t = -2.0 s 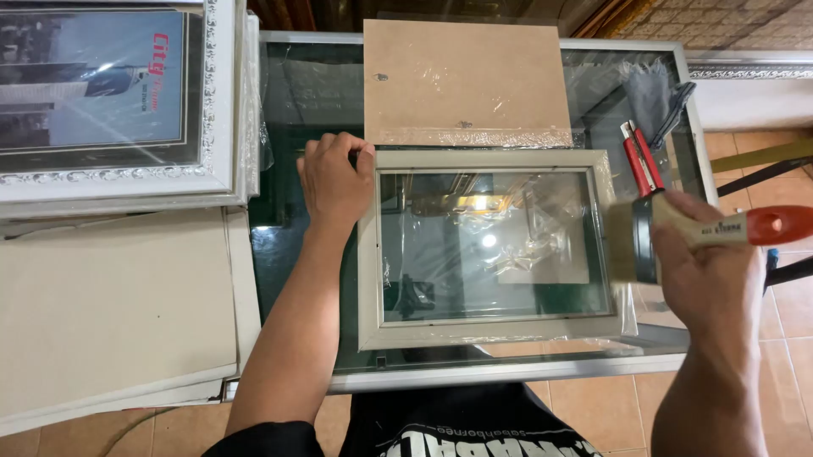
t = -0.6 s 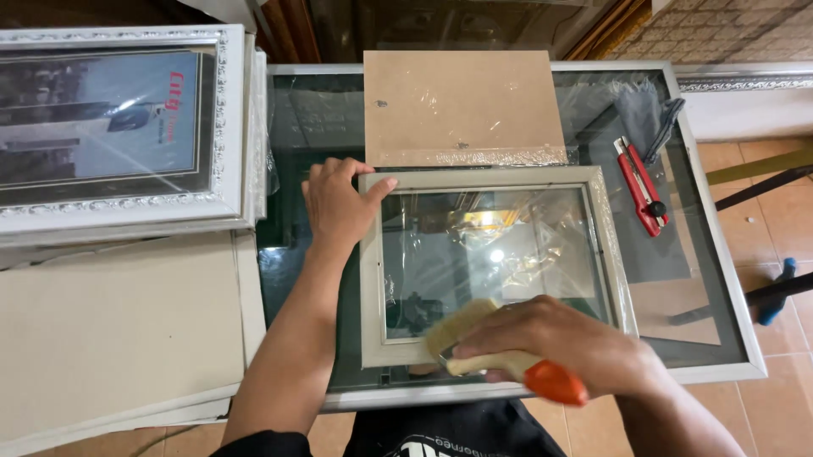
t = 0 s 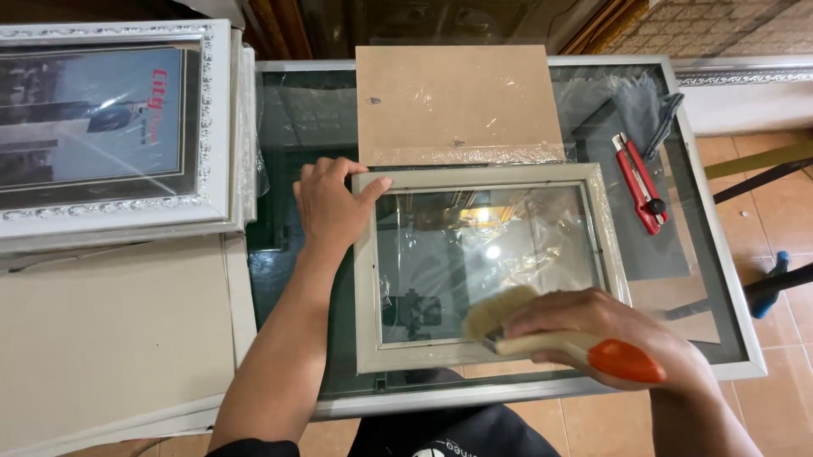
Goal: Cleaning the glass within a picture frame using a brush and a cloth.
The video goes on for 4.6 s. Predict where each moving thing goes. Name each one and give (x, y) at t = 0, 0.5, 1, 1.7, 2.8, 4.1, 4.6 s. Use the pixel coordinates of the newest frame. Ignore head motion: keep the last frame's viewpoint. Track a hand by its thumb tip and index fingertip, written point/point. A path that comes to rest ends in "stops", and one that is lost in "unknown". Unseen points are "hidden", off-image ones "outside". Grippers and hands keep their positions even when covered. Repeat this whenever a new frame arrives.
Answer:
wide paintbrush with orange-tipped handle: (544, 343) (562, 273) (609, 230) (662, 345) (548, 311) (435, 342) (492, 288)
left hand: (386, 183)/(362, 177) (386, 184)/(362, 178) (385, 183)/(361, 177) (386, 184)/(362, 178) (383, 183)/(359, 178) (366, 173)/(361, 178) (367, 173)/(363, 175)
right hand: (534, 372)/(510, 342) (553, 294)/(537, 260) (596, 243)/(585, 221) (644, 362)/(612, 339) (544, 329)/(511, 310) (431, 367)/(405, 327) (464, 300)/(452, 262)

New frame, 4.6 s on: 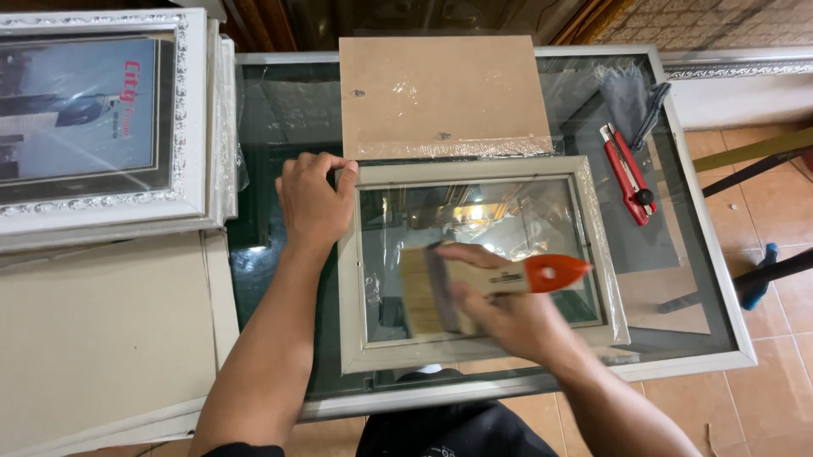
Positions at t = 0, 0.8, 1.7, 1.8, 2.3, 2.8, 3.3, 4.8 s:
wide paintbrush with orange-tipped handle: (480, 282) (422, 284) (425, 213) (482, 202) (594, 207) (418, 247) (455, 325) (647, 198)
right hand: (452, 295)/(439, 256) (400, 299)/(383, 259) (407, 228)/(396, 190) (457, 214)/(446, 174) (575, 211)/(574, 176) (401, 246)/(374, 235) (439, 353)/(410, 314) (623, 206)/(618, 178)

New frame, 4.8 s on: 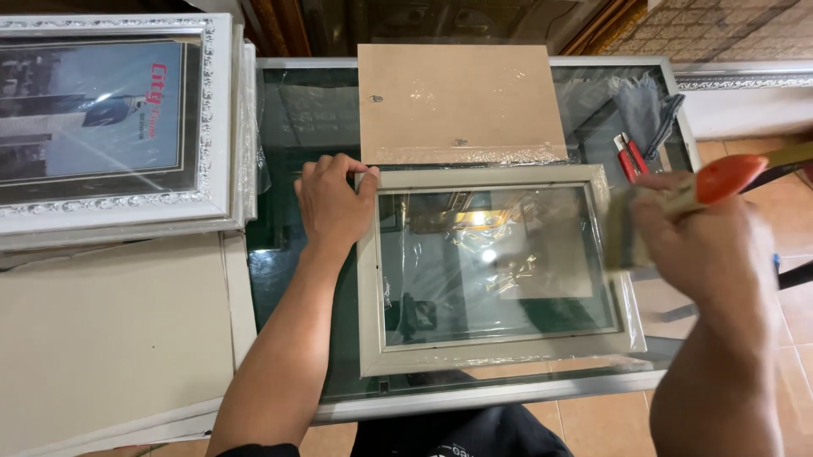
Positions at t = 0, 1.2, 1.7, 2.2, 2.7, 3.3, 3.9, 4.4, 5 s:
wide paintbrush with orange-tipped handle: (667, 209) (614, 275) (574, 205) (570, 254) (525, 345) (491, 349) (470, 343) (455, 252) (551, 191)
left hand: (374, 174)/(364, 177) (380, 175)/(361, 176) (379, 175)/(358, 178) (379, 174)/(360, 177) (379, 176)/(359, 179) (372, 172)/(361, 180) (370, 164)/(360, 157) (467, 235)/(467, 223) (564, 193)/(564, 180)
right hand: (642, 217)/(638, 189) (602, 295)/(572, 268) (555, 224)/(539, 194) (547, 273)/(520, 245) (519, 372)/(489, 356) (490, 375)/(459, 370) (476, 370)/(462, 344) (526, 211)/(539, 169) (589, 172)/(584, 164)

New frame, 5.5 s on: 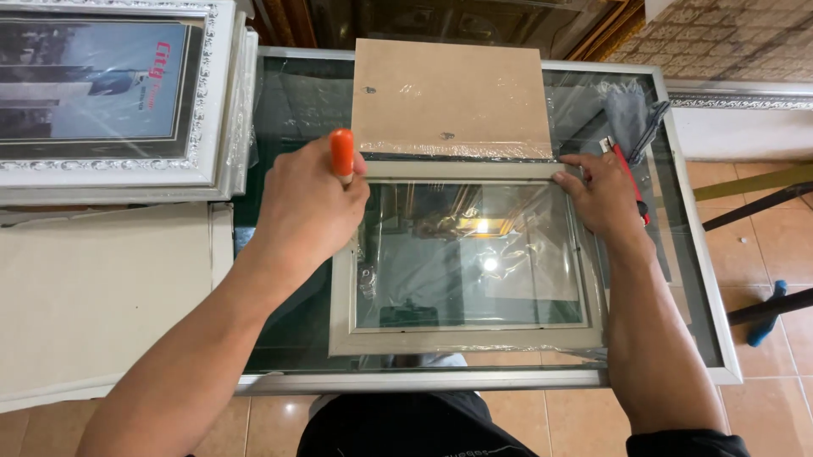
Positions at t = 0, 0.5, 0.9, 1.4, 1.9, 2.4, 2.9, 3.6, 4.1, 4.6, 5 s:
wide paintbrush with orange-tipped handle: (343, 171) (548, 227) (300, 232) (513, 274) (357, 193) (399, 255) (469, 231) (537, 225) (603, 201) (632, 332) (547, 260)
left hand: (353, 186)/(364, 179) (568, 238)/(569, 228) (326, 240)/(318, 229) (519, 283)/(527, 276) (364, 208)/(372, 186) (385, 272)/(427, 261) (456, 224)/(493, 224) (538, 214)/(563, 222) (611, 205)/(627, 203) (636, 357)/(638, 346) (558, 270)/(562, 258)
right hand: (558, 178)/(564, 162) (566, 183)/(567, 163) (567, 179)/(570, 161) (569, 176)/(572, 158) (568, 175)/(570, 159) (568, 179)/(568, 163) (571, 182)/(571, 167) (577, 182)/(577, 166) (601, 167)/(589, 159) (586, 162)/(581, 162) (573, 177)/(578, 164)

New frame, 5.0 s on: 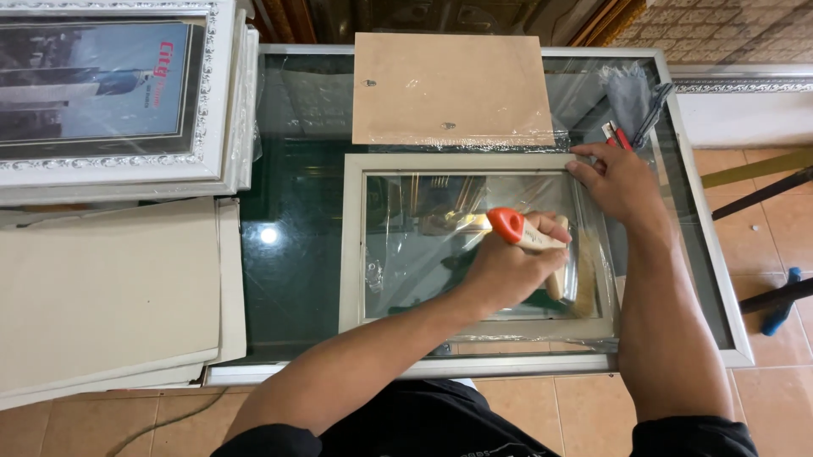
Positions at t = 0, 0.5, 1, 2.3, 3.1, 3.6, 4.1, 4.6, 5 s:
wide paintbrush with orange-tipped handle: (549, 251) (325, 222) (568, 226) (437, 184) (424, 153) (507, 176) (416, 207) (405, 197) (400, 327)
left hand: (560, 261)/(564, 249) (332, 244)/(348, 247) (582, 232)/(585, 220) (457, 196)/(461, 177) (440, 167)/(448, 150) (523, 186)/(530, 170) (422, 223)/(426, 192) (359, 158)/(352, 156) (358, 157)/(350, 164)
right hand: (573, 169)/(578, 156) (573, 170)/(577, 155) (595, 143)/(582, 154) (581, 151)/(576, 155) (589, 147)/(577, 158) (604, 146)/(584, 165) (480, 229)/(472, 160) (398, 211)/(402, 190) (409, 351)/(441, 347)

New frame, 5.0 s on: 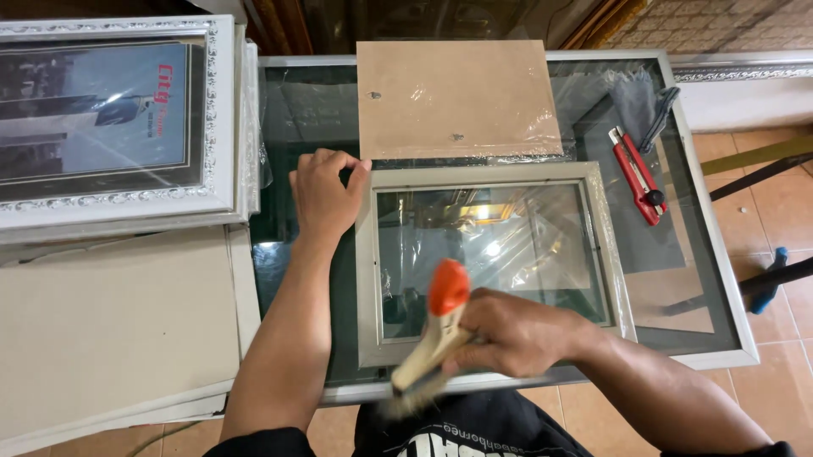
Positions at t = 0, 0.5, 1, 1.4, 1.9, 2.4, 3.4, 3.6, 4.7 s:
wide paintbrush with orange-tipped handle: (432, 345) (432, 297) (488, 235) (557, 273) (619, 289) (653, 377) (645, 302) (665, 307) (599, 217)
left hand: (366, 166)/(358, 173) (383, 176)/(363, 176) (389, 183)/(360, 176) (390, 186)/(357, 176) (391, 185)/(358, 177) (394, 187)/(362, 177) (390, 184)/(359, 179) (392, 183)/(362, 175) (363, 164)/(354, 175)
right hand: (444, 371)/(475, 364) (442, 309)/(431, 295) (493, 243)/(482, 230) (550, 292)/(523, 287) (611, 319)/(577, 302) (644, 394)/(608, 364) (623, 309)/(624, 274) (627, 307)/(635, 271) (581, 229)/(580, 198)

